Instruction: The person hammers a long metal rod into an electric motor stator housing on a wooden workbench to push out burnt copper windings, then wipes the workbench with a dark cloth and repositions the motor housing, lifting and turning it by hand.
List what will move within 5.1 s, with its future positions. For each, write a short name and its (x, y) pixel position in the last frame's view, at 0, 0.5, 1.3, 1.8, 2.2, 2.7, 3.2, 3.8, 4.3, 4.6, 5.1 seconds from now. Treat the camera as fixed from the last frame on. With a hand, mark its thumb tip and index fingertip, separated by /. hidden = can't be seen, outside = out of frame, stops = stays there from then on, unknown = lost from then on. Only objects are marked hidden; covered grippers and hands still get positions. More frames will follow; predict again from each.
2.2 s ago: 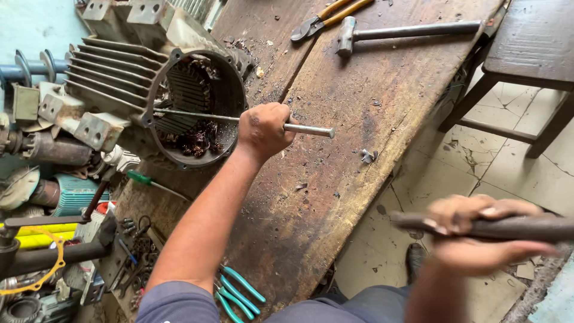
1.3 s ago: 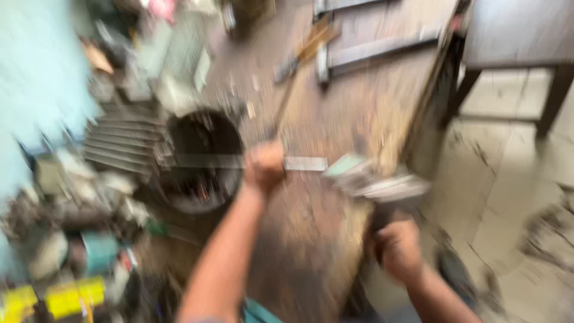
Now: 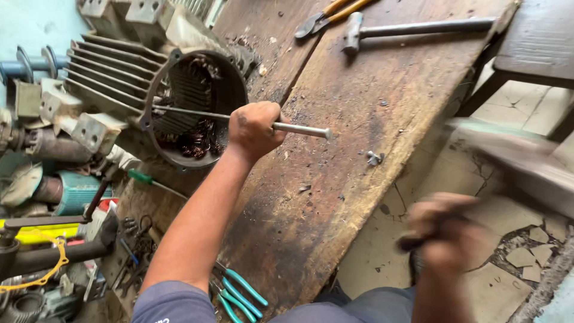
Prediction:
large sledge hammer with dark handle: (475, 193) (453, 197) (413, 183) (431, 195) (355, 162) (505, 232) (481, 185) (337, 164) (430, 169) (499, 228) (483, 191)
left hand: (283, 113)/(271, 122) (279, 110)/(273, 118) (283, 115)/(273, 125) (274, 103)/(267, 113) (277, 103)/(269, 109) (278, 119)/(271, 124) (271, 108)/(260, 119) (274, 107)/(264, 116) (268, 98)/(261, 112) (271, 104)/(259, 115) (273, 102)/(263, 117)
right hand: (450, 220)/(425, 210) (400, 208)/(384, 197) (413, 207)/(389, 205) (387, 185)/(367, 197) (379, 180)/(358, 189) (485, 237)/(445, 214) (485, 213)/(442, 202) (367, 185)/(351, 195) (424, 190)/(400, 205) (450, 208)/(423, 202) (461, 219)/(416, 202)

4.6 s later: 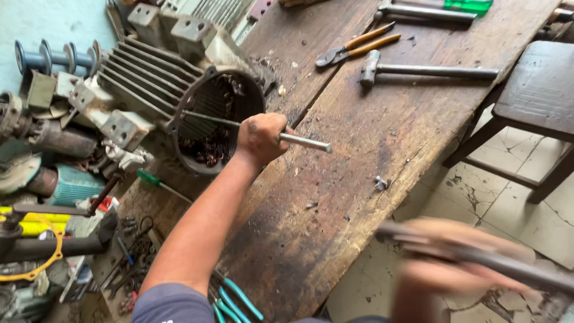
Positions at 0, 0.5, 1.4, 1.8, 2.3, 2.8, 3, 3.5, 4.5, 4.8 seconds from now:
large sledge hammer with dark handle: (498, 260) (484, 224) (362, 196) (444, 207) (356, 188) (483, 248) (391, 180) (441, 201) (433, 181) (391, 185)
left hand: (289, 122)/(278, 132) (292, 121)/(281, 134) (294, 127)/(283, 133) (287, 125)/(278, 134) (288, 125)/(278, 132) (289, 129)/(281, 135) (290, 130)/(279, 133) (284, 122)/(275, 125) (276, 114)/(268, 125) (275, 113)/(269, 125)
right hand: (453, 237)/(428, 229) (462, 249)/(420, 229) (371, 216)/(362, 210) (401, 221)/(384, 220) (373, 206)/(361, 215) (419, 221)/(397, 224) (378, 199)/(363, 207) (429, 222)/(392, 212) (424, 209)/(395, 203) (405, 205)/(379, 206)

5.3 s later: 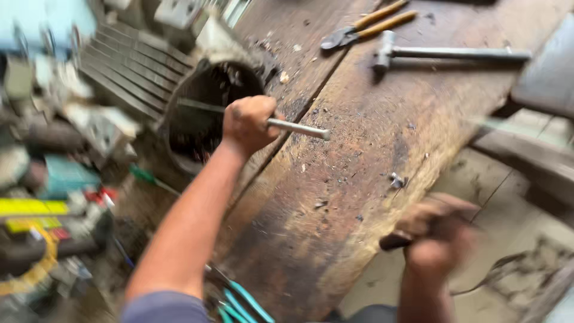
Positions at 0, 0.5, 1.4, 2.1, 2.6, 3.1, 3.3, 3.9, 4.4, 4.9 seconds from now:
long metal rod: (253, 118) (253, 117) (247, 118) (245, 109) (245, 110) (246, 115) (243, 115) (238, 116) (234, 112) (236, 111)
large sledge hammer with dark handle: (480, 197) (359, 173) (324, 164) (395, 177) (352, 166) (329, 178) (466, 206) (455, 208) (318, 171) (451, 204)
left hand: (279, 111)/(267, 116) (278, 104)/(270, 116) (269, 110)/(258, 117) (258, 95)/(250, 108) (260, 98)/(253, 109) (269, 93)/(258, 100) (259, 102)/(249, 113) (255, 106)/(244, 110) (253, 104)/(243, 110) (249, 98)/(241, 106)
right hand: (435, 214)/(406, 211) (371, 194)/(359, 200) (343, 193)/(333, 197) (385, 202)/(369, 192) (367, 188)/(348, 193) (342, 193)/(341, 199) (400, 199)/(381, 204) (395, 197)/(380, 205) (345, 191)/(333, 192) (377, 193)/(359, 191)

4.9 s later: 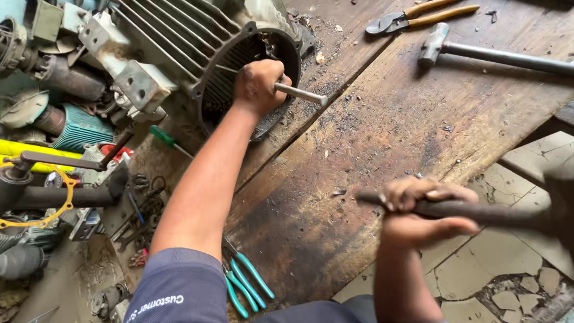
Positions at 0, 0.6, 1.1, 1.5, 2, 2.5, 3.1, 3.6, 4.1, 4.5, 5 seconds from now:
long metal rod: (269, 83) (268, 86) (269, 89) (272, 89) (259, 85) (263, 136) (353, 262) outside outside outside outside
large sledge hammer with dark handle: (484, 214) (411, 143) (403, 148) (339, 138) (300, 153) (420, 120) (447, 83) (516, 69) outside outside outside
left hand: (284, 72)/(275, 80) (287, 69)/(276, 72) (286, 80)/(275, 84) (280, 77)/(273, 80) (258, 58)/(254, 57) (274, 115)/(273, 102) outside outside outside outside (527, 133)/(507, 134)
right hand: (406, 190)/(385, 185) (380, 160)/(363, 163) (398, 170)/(374, 162) (349, 160)/(340, 167) (309, 160)/(305, 176) (408, 134)/(419, 137) (440, 104)/(438, 76) (522, 87)/(503, 63) outside outside outside

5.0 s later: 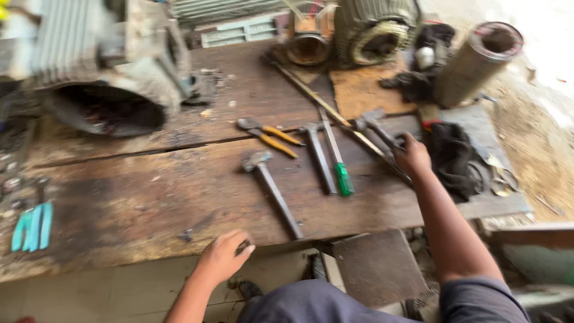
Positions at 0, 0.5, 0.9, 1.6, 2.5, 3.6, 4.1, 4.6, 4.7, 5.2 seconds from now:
small sledge hammer with steel handle: (272, 190) (272, 190) (272, 190) (260, 183) (357, 189) stops
dark cloth: (453, 161) (453, 161) (453, 161) (453, 161) (453, 161) (109, 272) (125, 256) (99, 241) (107, 216) (177, 198)
left hand: (253, 248)/(250, 241) (173, 224)/(199, 207) (67, 246)/(132, 206) (125, 259)/(123, 247) (240, 227)/(242, 215) (71, 276)/(124, 243) (44, 264)/(39, 251) (74, 222)/(74, 210) (71, 226)/(70, 217) (43, 249)/(46, 239)
right hand: (388, 148)/(395, 135) (178, 258)/(171, 220) (165, 201)/(166, 176) (268, 204)/(272, 188) (418, 175)/(444, 167) (115, 296)/(76, 274) (101, 250)/(98, 232) (82, 259)/(79, 236) (77, 222)/(79, 200) (142, 196)/(153, 191)

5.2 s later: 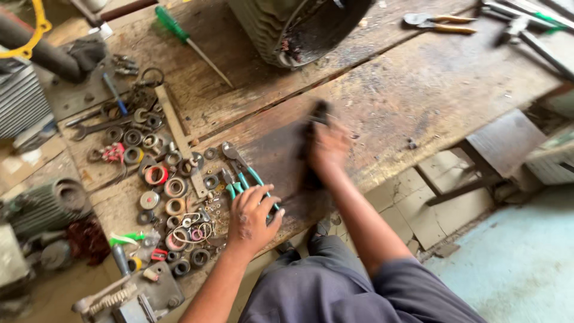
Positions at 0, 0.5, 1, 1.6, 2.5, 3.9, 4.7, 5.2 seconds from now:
dark cloth: (317, 139) (312, 156) (346, 107) (319, 152) (404, 149) (354, 143) (484, 168) (455, 59)
left hand: (280, 211)/(276, 201) (283, 234)/(281, 222) (277, 260)/(277, 247) (300, 238)/(300, 227) (327, 216)/(327, 207) (329, 144)/(329, 136) (328, 151)/(323, 136) (320, 150)/(316, 134)
right hand: (316, 136)/(321, 128) (312, 154)/(310, 141) (357, 94)/(358, 79) (311, 158)/(314, 140) (407, 160)/(410, 138) (341, 171)/(346, 149) (471, 155)/(488, 150) (466, 61)/(474, 60)

